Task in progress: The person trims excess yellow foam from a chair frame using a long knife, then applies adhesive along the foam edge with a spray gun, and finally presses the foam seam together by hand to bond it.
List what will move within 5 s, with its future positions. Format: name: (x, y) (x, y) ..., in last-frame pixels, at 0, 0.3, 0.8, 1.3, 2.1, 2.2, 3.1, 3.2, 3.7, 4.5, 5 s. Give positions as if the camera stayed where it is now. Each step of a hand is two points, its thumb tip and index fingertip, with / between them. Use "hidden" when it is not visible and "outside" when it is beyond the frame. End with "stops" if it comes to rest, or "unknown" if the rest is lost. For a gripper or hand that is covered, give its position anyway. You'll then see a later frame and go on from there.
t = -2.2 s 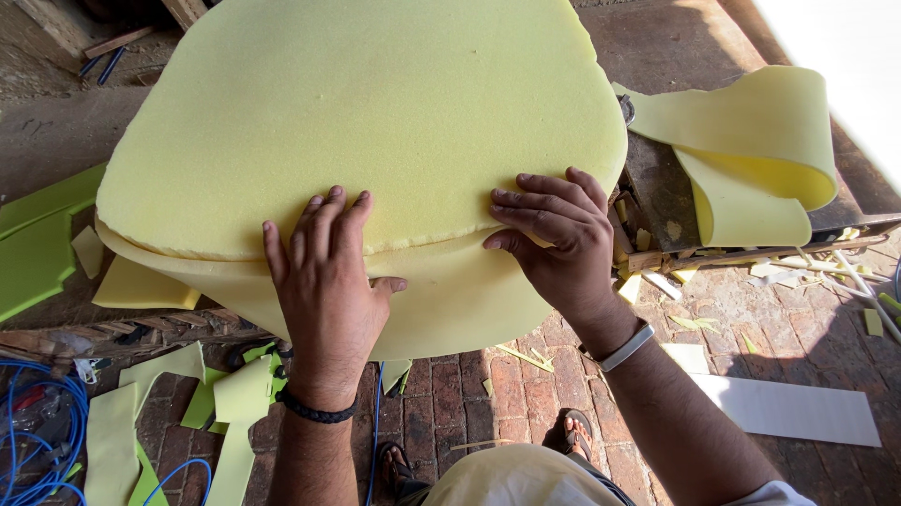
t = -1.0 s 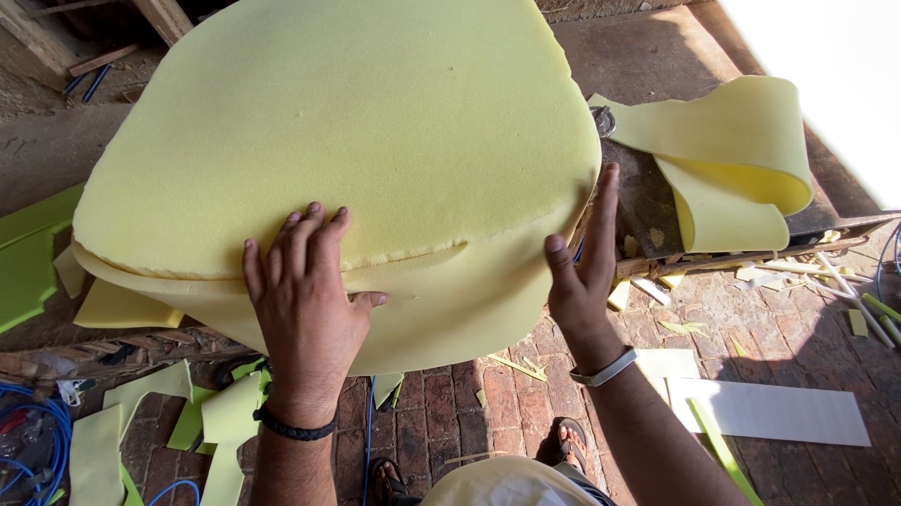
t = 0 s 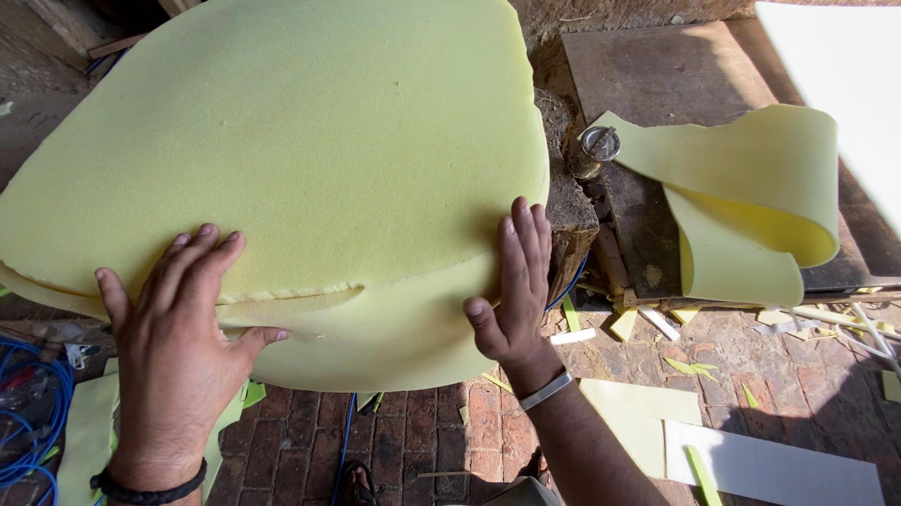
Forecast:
yellow foam-covered chair frame: (289, 194) (295, 205) (283, 203) (262, 195) (249, 191) (249, 189) (251, 198) (251, 196) (254, 188) (262, 193) (233, 205)
left hand: (286, 340)/(231, 241) (276, 345)/(226, 245) (282, 353)/(230, 256) (280, 347)/(227, 248) (292, 329)/(237, 239) (289, 328)/(234, 236) (293, 342)/(245, 249) stops
right hand: (471, 303)/(502, 215) (554, 212)/(535, 133) (555, 233)/(557, 165) (512, 233)/(554, 181) (275, 429)/(282, 322) outside/(85, 445) (518, 311)/(526, 265) (530, 289)/(539, 242) (528, 230)/(557, 216) (539, 226)/(564, 212) (509, 249)/(523, 227)

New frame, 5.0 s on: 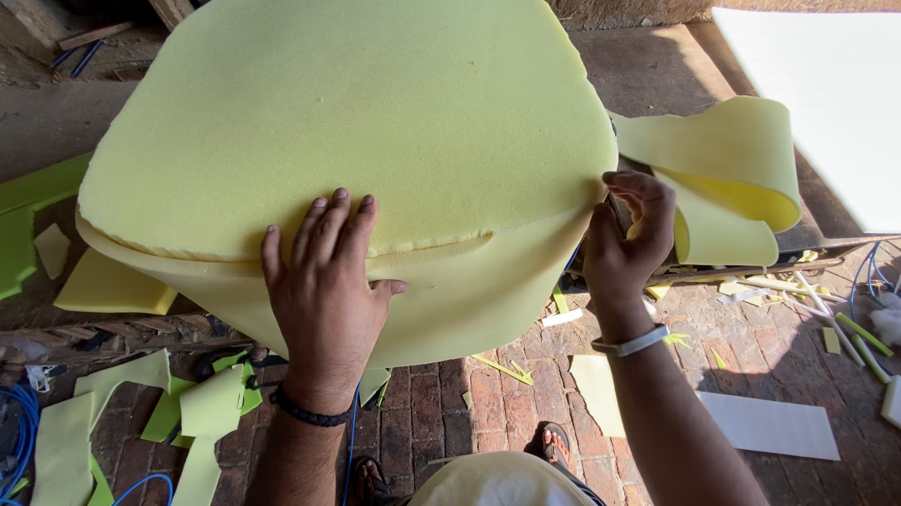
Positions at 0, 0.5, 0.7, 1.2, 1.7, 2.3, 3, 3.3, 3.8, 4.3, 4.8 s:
left hand: (402, 285)/(364, 199) (397, 280)/(360, 197) (397, 282)/(360, 197) (396, 281)/(361, 197) (396, 291)/(360, 195) (352, 288)/(320, 195) (355, 279)/(319, 194) (355, 281)/(320, 196) (353, 278)/(319, 192) (355, 281)/(321, 195) (354, 281)/(318, 199)
right hand: (598, 194)/(618, 171) (472, 261)/(475, 217) (472, 255)/(476, 221) (468, 245)/(477, 230) (481, 260)/(503, 189) (470, 258)/(484, 195) (458, 233)/(463, 222) (463, 264)/(474, 198) (447, 244)/(455, 222) (473, 267)/(501, 193) (456, 273)/(482, 195)

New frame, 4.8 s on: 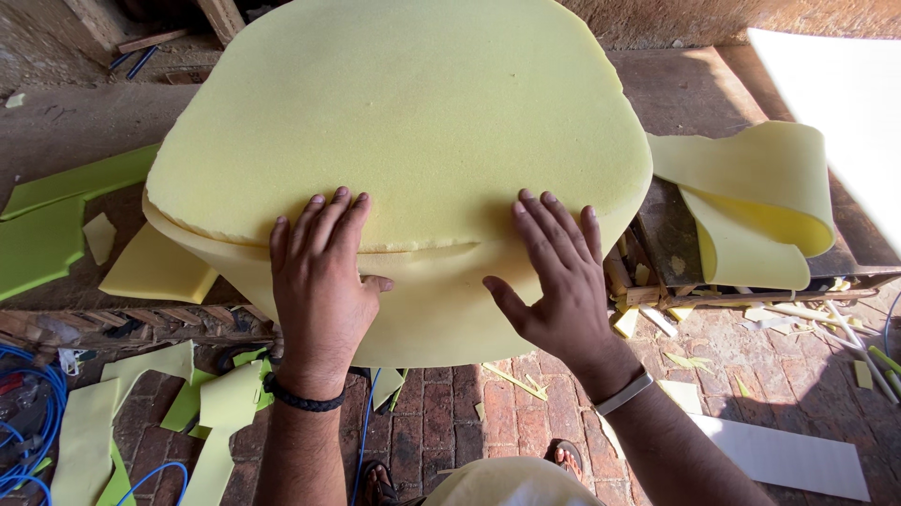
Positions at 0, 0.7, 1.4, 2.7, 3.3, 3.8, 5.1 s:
yellow foam-covered chair frame: (400, 164) (403, 166) (403, 170) (418, 172) stops
left hand: (386, 280)/(359, 200) (388, 278)/(361, 197) (397, 273)/(372, 207) stops
right hand: (486, 277)/(516, 202) (523, 241)/(535, 200) (577, 212)/(567, 189) (496, 257)/(501, 219) (495, 255)/(503, 219) (487, 246)/(495, 228) (464, 257)/(475, 221)

